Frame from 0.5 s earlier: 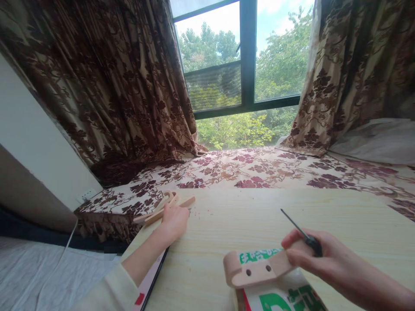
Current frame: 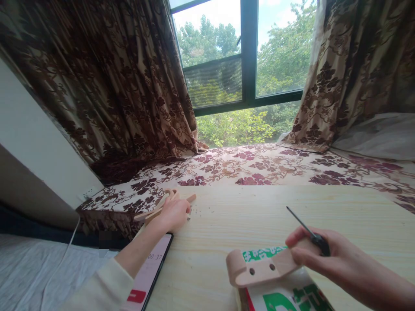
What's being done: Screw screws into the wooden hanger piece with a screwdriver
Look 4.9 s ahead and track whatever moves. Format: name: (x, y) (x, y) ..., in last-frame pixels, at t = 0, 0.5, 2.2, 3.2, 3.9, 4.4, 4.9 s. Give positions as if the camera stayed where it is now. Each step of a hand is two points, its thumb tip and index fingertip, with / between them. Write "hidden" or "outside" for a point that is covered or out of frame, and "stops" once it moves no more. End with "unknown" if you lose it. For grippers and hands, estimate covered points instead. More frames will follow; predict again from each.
black-handled screwdriver: (312, 235) (312, 234) (317, 236) (306, 228) (355, 262) (319, 257) (315, 255)
curved wooden hanger piece with two holes: (263, 269) (263, 270) (266, 264) (281, 257) (286, 261) (277, 259) (275, 259)
right hand: (289, 252)/(288, 254) (290, 251)/(289, 253) (292, 247)/(291, 253) (298, 245)/(295, 248) (375, 278)/(326, 256) (339, 270)/(303, 267) (335, 265)/(304, 268)

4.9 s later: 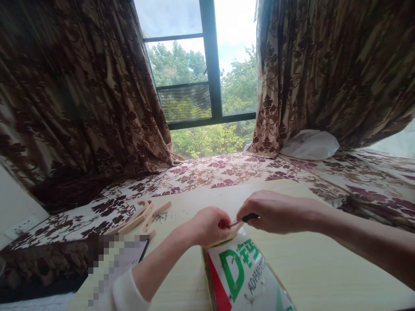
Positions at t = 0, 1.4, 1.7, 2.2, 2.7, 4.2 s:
black-handled screwdriver: (245, 219) (233, 207) (228, 206) (226, 204) (227, 204) (226, 208)
right hand: (253, 221)/(241, 229) (241, 215)/(232, 216) (235, 218)/(226, 212) (232, 213)/(223, 211) (231, 211)/(223, 210) (230, 216)/(226, 208)

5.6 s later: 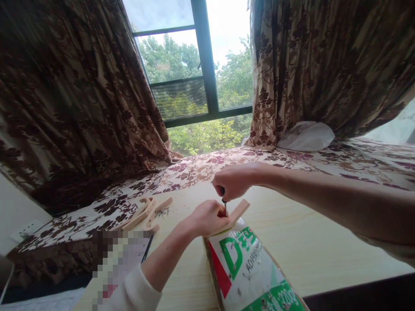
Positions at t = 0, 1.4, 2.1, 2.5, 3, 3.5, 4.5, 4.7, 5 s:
curved wooden hanger piece with two holes: (229, 222) (229, 223) (230, 222) (229, 221) (230, 222) (230, 222) (228, 222) (227, 222) (220, 225)
small dark metal screw: hidden (227, 216) (227, 215) (227, 215) (227, 215) (226, 215) (225, 218) (225, 218) (220, 211)
left hand: (234, 219)/(228, 214) (235, 220)/(229, 216) (234, 218)/(228, 215) (233, 222)/(228, 217) (234, 222)/(228, 217) (235, 223)/(226, 222) (226, 220)/(223, 229) (225, 221)/(224, 229) (212, 235)/(217, 217)

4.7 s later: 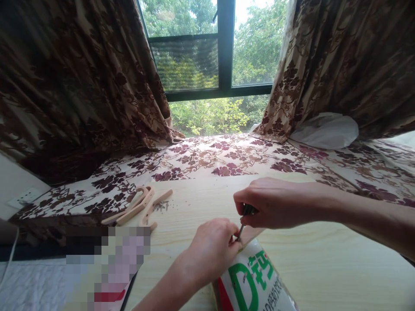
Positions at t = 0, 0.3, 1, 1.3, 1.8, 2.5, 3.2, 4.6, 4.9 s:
curved wooden hanger piece with two holes: (239, 244) (231, 245) stops
left hand: (237, 241)/(235, 251) (221, 258)/(226, 232) (215, 254)/(221, 218) (215, 255)/(215, 218) unknown

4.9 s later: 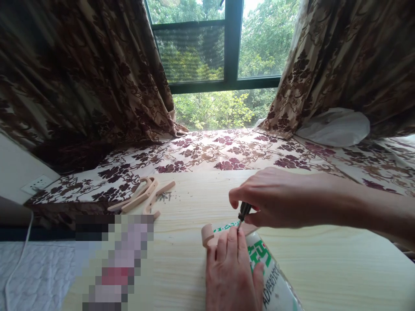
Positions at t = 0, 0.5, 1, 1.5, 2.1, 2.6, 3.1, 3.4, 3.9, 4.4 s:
left hand: (259, 259)/(241, 230) (256, 258)/(242, 230) (256, 257)/(242, 230) (257, 260)/(242, 229) (257, 260)/(242, 229) (259, 267)/(242, 232) (277, 300)/(281, 283) (257, 300)/(268, 294) (231, 256)/(237, 236) (250, 272)/(246, 243)
right hand: (251, 214)/(244, 214) (249, 216)/(246, 218) (250, 214)/(248, 219) (247, 214)/(250, 217) (246, 215)/(250, 213) (245, 213)/(246, 213) (246, 215)/(245, 217) (246, 219)/(247, 220) (250, 218)/(249, 220) (250, 217)/(249, 217)

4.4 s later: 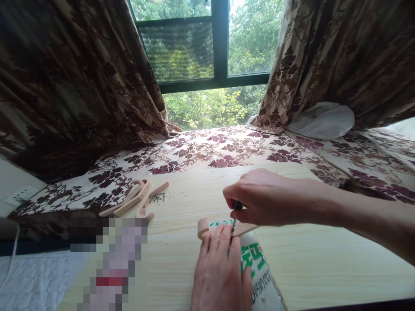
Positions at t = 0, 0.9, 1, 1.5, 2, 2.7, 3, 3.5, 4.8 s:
black-handled screwdriver: (237, 208) (239, 209) (239, 209) (239, 212) (237, 217) (238, 216) (239, 210) (239, 211) (235, 218)
left hand: (244, 266)/(239, 238) (252, 262)/(239, 228) (254, 260)/(239, 228) (252, 260)/(239, 229) (252, 258)/(238, 229) stops
right hand: (240, 212)/(239, 212) (241, 214)/(243, 214) (241, 214)/(243, 214) (242, 216)/(243, 215) (240, 220)/(245, 222) (245, 215)/(247, 219) (242, 214)/(242, 212) (241, 217)/(242, 214) (245, 214)/(251, 222)

